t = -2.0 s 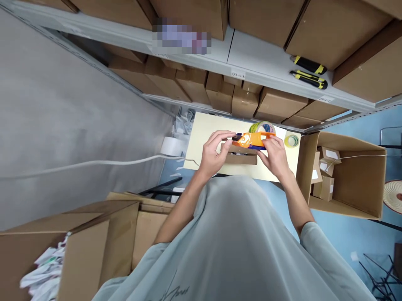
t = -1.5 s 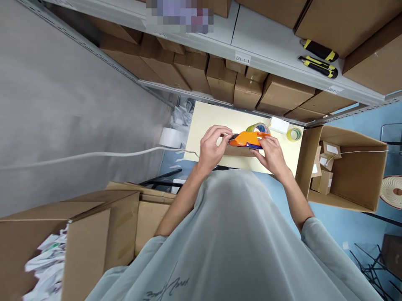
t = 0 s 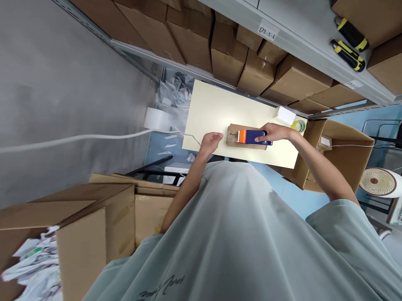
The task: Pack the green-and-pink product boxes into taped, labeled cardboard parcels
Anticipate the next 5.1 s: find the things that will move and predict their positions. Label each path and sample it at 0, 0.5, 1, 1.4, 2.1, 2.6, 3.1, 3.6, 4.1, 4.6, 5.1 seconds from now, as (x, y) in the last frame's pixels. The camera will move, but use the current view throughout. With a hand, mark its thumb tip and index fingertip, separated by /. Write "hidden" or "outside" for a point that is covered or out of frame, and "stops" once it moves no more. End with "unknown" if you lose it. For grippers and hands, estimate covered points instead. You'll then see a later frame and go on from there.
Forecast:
orange and blue tape dispenser: (253, 136) (252, 135) (252, 136) (252, 136) (252, 136) (252, 137) (275, 143) (287, 143) (287, 143) (274, 143) (279, 145)
small cardboard parcel: (246, 137) (246, 137) (246, 137) (246, 137) (246, 137) (254, 138) (256, 138) (257, 138) (256, 137) stops
left hand: (224, 136)/(223, 138) (226, 136)/(225, 137) (230, 135)/(227, 134) (236, 139)/(234, 132) (231, 135)/(225, 130) (240, 147)/(240, 122) (241, 146)/(239, 124) (245, 144)/(238, 125) (247, 144)/(237, 124) (247, 143)/(239, 123) (263, 136)/(260, 128)
right hand: (252, 144)/(262, 142) (250, 142)/(260, 140) (249, 143)/(258, 141) (249, 144)/(257, 140) (251, 143)/(257, 141) (250, 144)/(257, 141) (274, 149)/(280, 149) (288, 149)/(290, 150) (288, 148)/(291, 148) (277, 147)/(279, 146) (282, 150)/(283, 149)

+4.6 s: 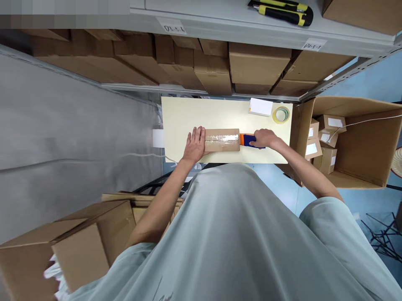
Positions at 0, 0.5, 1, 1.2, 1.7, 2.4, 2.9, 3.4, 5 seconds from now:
orange and blue tape dispenser: (251, 140) (256, 142) (239, 140) (232, 135) (195, 79) outside outside stops
left hand: (216, 148)/(205, 128) (225, 138)/(222, 129) (226, 138)/(227, 124) (214, 133)/(218, 122) (168, 92)/(160, 59) outside (194, 136)/(200, 128) (221, 155)/(218, 140) (209, 135)/(205, 132)
right hand: (251, 146)/(256, 143) (256, 147)/(261, 146) (240, 148)/(245, 140) (232, 145)/(239, 140) (202, 100)/(218, 94) outside (229, 136)/(232, 122) (231, 143)/(240, 134) (229, 134)/(237, 125)

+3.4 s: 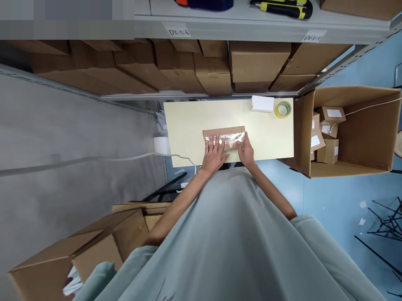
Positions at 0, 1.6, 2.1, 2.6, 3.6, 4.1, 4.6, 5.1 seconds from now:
left hand: (229, 154)/(224, 139) (216, 135)/(211, 132) (221, 135)/(198, 127) unknown
right hand: (238, 140)/(245, 130) (235, 131)/(241, 123) (227, 134)/(244, 122) (230, 129)/(246, 122) (245, 140)/(247, 136) (246, 138)/(250, 131) (252, 130)/(253, 125) (262, 109)/(265, 98)

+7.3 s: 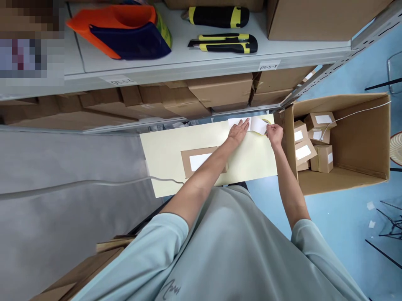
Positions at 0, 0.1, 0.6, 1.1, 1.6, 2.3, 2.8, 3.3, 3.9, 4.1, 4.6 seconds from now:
white shipping label: (258, 125) (259, 126) (277, 136) (207, 159) (187, 185) (176, 207) (171, 210) (173, 207) (168, 202) (171, 193) (183, 185)
left hand: (244, 131)/(251, 124) (245, 131)/(252, 124) (247, 134)/(251, 125) (189, 156)/(198, 154) (184, 193)/(183, 175) (153, 199)/(162, 195) (145, 205)/(153, 199) (151, 206)/(156, 202) (162, 203)/(168, 198) (162, 198)/(164, 195) (158, 190)/(162, 186)
right hand: (268, 125)/(267, 129) (268, 126)/(267, 130) (287, 136)/(285, 140) (214, 177)/(218, 175) (187, 177)/(197, 169) (159, 201)/(180, 188) (153, 203)/(177, 189) (156, 199)/(177, 187) (158, 201)/(169, 200) (167, 199)/(179, 197) (189, 187)/(198, 186)

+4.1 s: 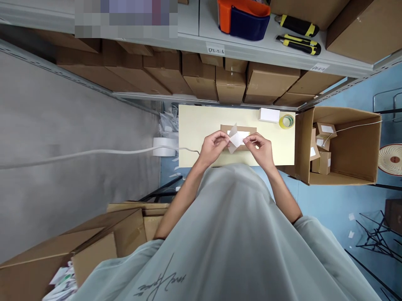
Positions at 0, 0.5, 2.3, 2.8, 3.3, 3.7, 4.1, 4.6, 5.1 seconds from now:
white shipping label: (239, 139) (243, 137) (204, 131) (217, 125) (241, 133) (248, 137) (246, 140) (243, 141) (233, 145)
right hand: (241, 138)/(243, 144) (252, 137)/(252, 141) (214, 129)/(217, 133) (225, 124)/(229, 129) (247, 130)/(248, 136) (254, 137)/(251, 141) (254, 138)/(254, 140) (250, 138)/(250, 141) (250, 127)/(248, 125)

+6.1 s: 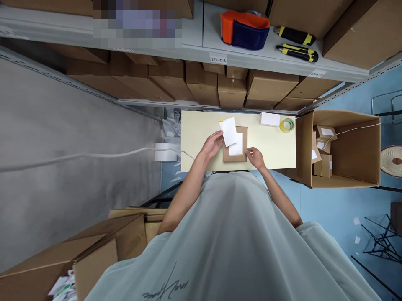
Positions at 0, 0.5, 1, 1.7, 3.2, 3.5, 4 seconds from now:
white shipping label: (229, 131) (236, 145) (236, 145) (237, 148) (235, 144) stops
left hand: (223, 133)/(221, 133) (229, 144)/(228, 144) (230, 144)/(230, 145) (234, 146)/(231, 148) (231, 142)/(229, 143) (231, 147)/(228, 143) (236, 163)/(236, 150)
right hand: (247, 151)/(246, 151) (244, 143)/(243, 145) (243, 144)/(244, 147) (244, 148)/(244, 151) (242, 144)/(242, 146) (241, 148)/(241, 145) (239, 157)/(236, 150)

